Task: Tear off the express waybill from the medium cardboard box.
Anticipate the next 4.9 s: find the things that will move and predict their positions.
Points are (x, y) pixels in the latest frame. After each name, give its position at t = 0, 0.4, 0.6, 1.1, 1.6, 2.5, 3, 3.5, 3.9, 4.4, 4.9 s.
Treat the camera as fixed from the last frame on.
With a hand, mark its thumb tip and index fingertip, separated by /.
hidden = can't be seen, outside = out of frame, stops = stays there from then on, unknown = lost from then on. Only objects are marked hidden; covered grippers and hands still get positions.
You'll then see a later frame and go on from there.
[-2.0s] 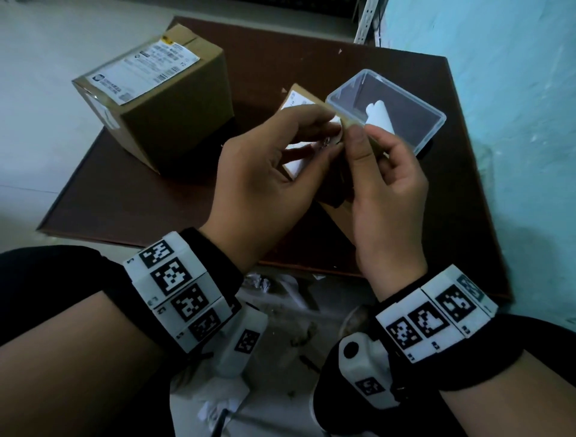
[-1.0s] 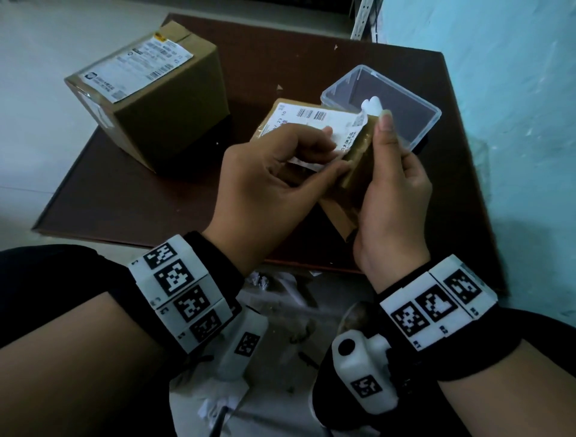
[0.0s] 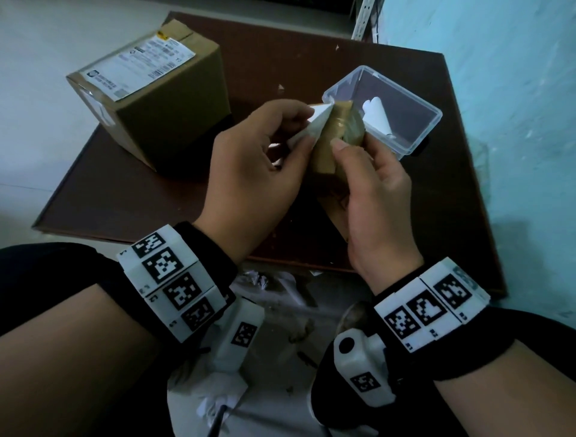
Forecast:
narrow brown cardboard box: (328, 144) (322, 130) (323, 130) (326, 123) (330, 126) (347, 118) (349, 112) (354, 106) (355, 102) (348, 105) (337, 115)
white express waybill: (311, 126) (295, 112) (299, 110) (299, 108) (307, 112) (327, 111) (331, 103) (329, 91) (329, 92) (322, 90) (313, 100)
left hand: (306, 137)/(302, 113) (309, 130)/(297, 111) (306, 132)/(299, 121) (307, 135)/(299, 114) (313, 148)/(307, 126) (326, 158)/(324, 154) (330, 154)/(322, 131) (311, 138)/(307, 124) (322, 148)/(305, 132) (294, 117)/(289, 107) (286, 119)/(293, 114)
right hand: (335, 147)/(337, 132) (310, 165)/(368, 117) (302, 169)/(357, 114) (305, 172)/(351, 133) (316, 164)/(351, 136) (323, 159)/(375, 117) (307, 167)/(360, 133) (304, 166)/(359, 128) (306, 166)/(359, 135) (299, 167)/(354, 134) (293, 173)/(345, 136)

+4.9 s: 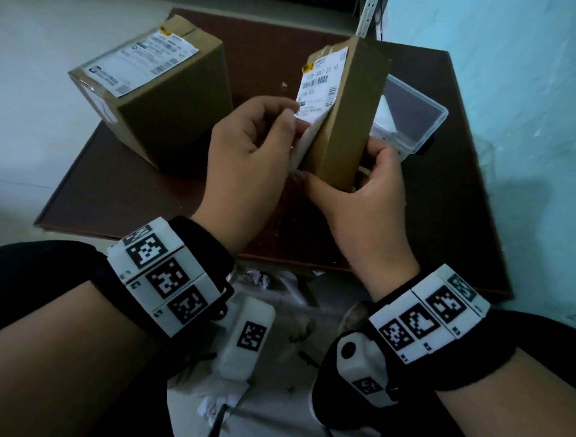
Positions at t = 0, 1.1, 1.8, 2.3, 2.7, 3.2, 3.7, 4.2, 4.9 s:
narrow brown cardboard box: (343, 113) (318, 126) (330, 128) (319, 131) (320, 131) (317, 132) (325, 156) (327, 154) (329, 166)
white express waybill: (318, 97) (290, 102) (295, 98) (283, 93) (280, 95) (278, 95) (311, 126) (314, 120) (317, 135)
left hand: (290, 117)/(297, 111) (280, 128)/(282, 112) (301, 124)/(259, 53) (297, 113)/(262, 73) (291, 92)/(252, 72) (289, 91)/(232, 45) (298, 121)/(305, 89) (292, 107)/(296, 86) (306, 139)/(294, 129)
right hand: (297, 171)/(350, 134) (265, 189)/(311, 144) (272, 195)/(325, 146) (265, 203)/(320, 151) (262, 204)/(321, 148) (260, 207)/(323, 150) (355, 105)/(337, 114) (360, 99)/(340, 113) (355, 118)/(334, 129)

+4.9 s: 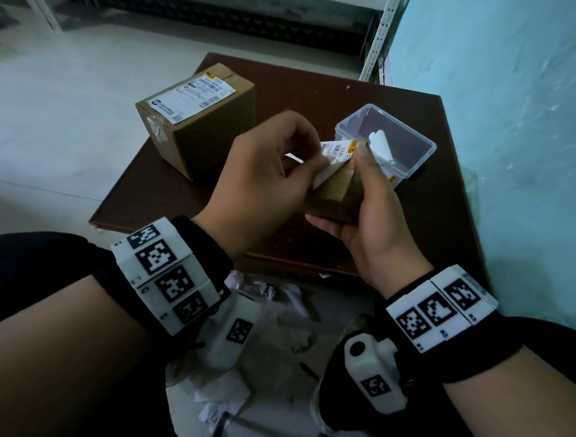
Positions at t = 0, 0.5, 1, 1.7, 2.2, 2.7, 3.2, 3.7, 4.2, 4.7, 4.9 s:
narrow brown cardboard box: (337, 183) (338, 186) (337, 184) (330, 185) (337, 175) (325, 181) (331, 173) (326, 180) (331, 173) (323, 178) (324, 167)
white express waybill: (329, 159) (328, 159) (327, 155) (318, 156) (326, 152) (311, 159) (314, 153) (309, 159) (310, 150) (306, 159) (307, 155)
left hand: (321, 161)/(313, 154) (331, 188)/(330, 173) (332, 173)/(326, 148) (318, 164)/(303, 156) (324, 162)/(321, 148) (305, 154)/(287, 150) (324, 169)/(327, 147) (301, 149)/(286, 140) (319, 171)/(327, 148) (297, 153)/(290, 147) (319, 159)/(311, 154)
right hand: (358, 147)/(341, 155) (365, 153)/(362, 159) (356, 149)/(356, 152) (351, 158)/(355, 155) (347, 157)/(354, 153) (357, 158)/(355, 158) (344, 167)/(357, 162) (348, 149)/(353, 158) (336, 166)/(354, 163) (333, 163)/(352, 166) (341, 158)/(354, 161)

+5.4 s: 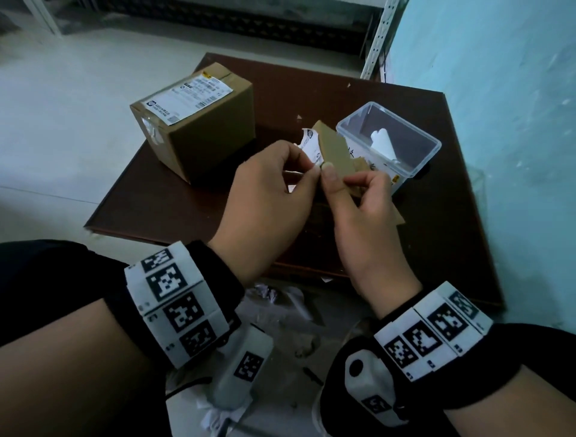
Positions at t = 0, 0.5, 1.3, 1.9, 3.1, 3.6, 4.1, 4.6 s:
narrow brown cardboard box: (331, 164) (328, 164) (337, 169) (350, 164) (356, 165) (359, 163) (350, 160) (366, 158)
white express waybill: (309, 155) (302, 152) (318, 155) (325, 153) (329, 159) (334, 147) (322, 140) (339, 142)
left hand: (317, 169)/(310, 175) (318, 163)/(314, 164) (310, 155)/(319, 171) (327, 175)/(327, 173) (316, 163)/(319, 182) (325, 168)/(330, 170) (319, 154)/(326, 162) (335, 173)/(336, 170)
right hand: (327, 163)/(339, 176) (336, 172)/(328, 188) (347, 158)/(366, 160) (356, 167)/(366, 166) (381, 154)/(369, 152) (357, 152)/(362, 149) (356, 147)/(356, 142) (374, 154)/(376, 146)

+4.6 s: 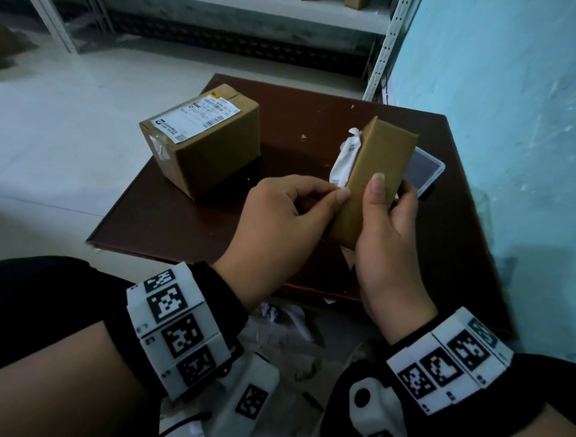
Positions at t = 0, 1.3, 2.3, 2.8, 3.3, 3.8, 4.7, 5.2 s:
narrow brown cardboard box: (371, 180) (362, 178) (372, 182) (363, 188) (345, 182) (341, 209) (339, 210) (336, 207)
white express waybill: (345, 165) (333, 166) (349, 162) (341, 172) (313, 168) (313, 199) (311, 190) (307, 194)
left hand: (340, 195)/(341, 192) (326, 184)/(333, 194) (344, 193)/(339, 196) (314, 160)/(320, 194) (319, 179)/(312, 199) (300, 170)/(303, 206) (320, 195)/(320, 200) (305, 174)/(299, 214)
right hand: (379, 178)/(381, 168) (366, 177)/(368, 169) (390, 172)/(372, 171) (390, 172)/(371, 173) (336, 177)/(340, 163) (359, 163)/(336, 173) (343, 183)/(325, 191) (342, 187)/(338, 185)

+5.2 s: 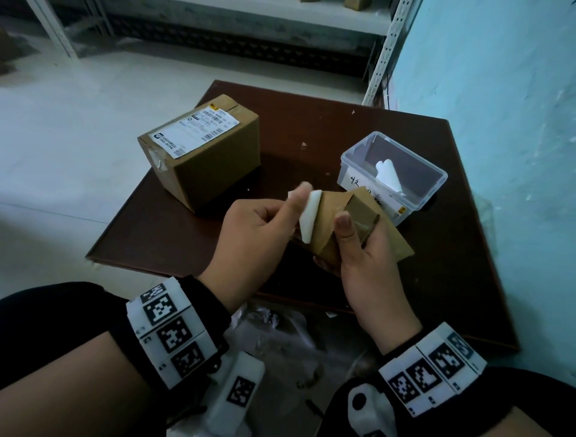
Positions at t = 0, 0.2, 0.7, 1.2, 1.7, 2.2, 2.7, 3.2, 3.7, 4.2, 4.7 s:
narrow brown cardboard box: (337, 225) (342, 223) (318, 228) (314, 224) (334, 229) (337, 231) (331, 234) (331, 237) (349, 235) (348, 223) (352, 225)
white express waybill: (308, 212) (311, 204) (297, 225) (307, 197) (326, 194) (317, 206) (309, 208) (302, 222) (323, 220) (326, 203) (332, 203)
left hand: (305, 192)/(299, 231) (319, 220)/(317, 234) (273, 181)/(293, 206) (300, 202)/(311, 195) (315, 213)/(322, 201) (302, 200)/(314, 212) (303, 204)/(308, 220) (297, 207)/(305, 224) (313, 221)/(314, 241) (315, 219)/(310, 238) (325, 230)/(323, 229)
right hand: (343, 210)/(339, 200) (351, 210)/(347, 201) (339, 203)/(324, 195) (339, 201)/(328, 201) (363, 198)/(346, 192) (361, 198)/(349, 197) (349, 202)/(348, 191) (347, 202)/(341, 191) (382, 198)/(346, 199) (388, 195)/(341, 196) (387, 194)/(343, 196)

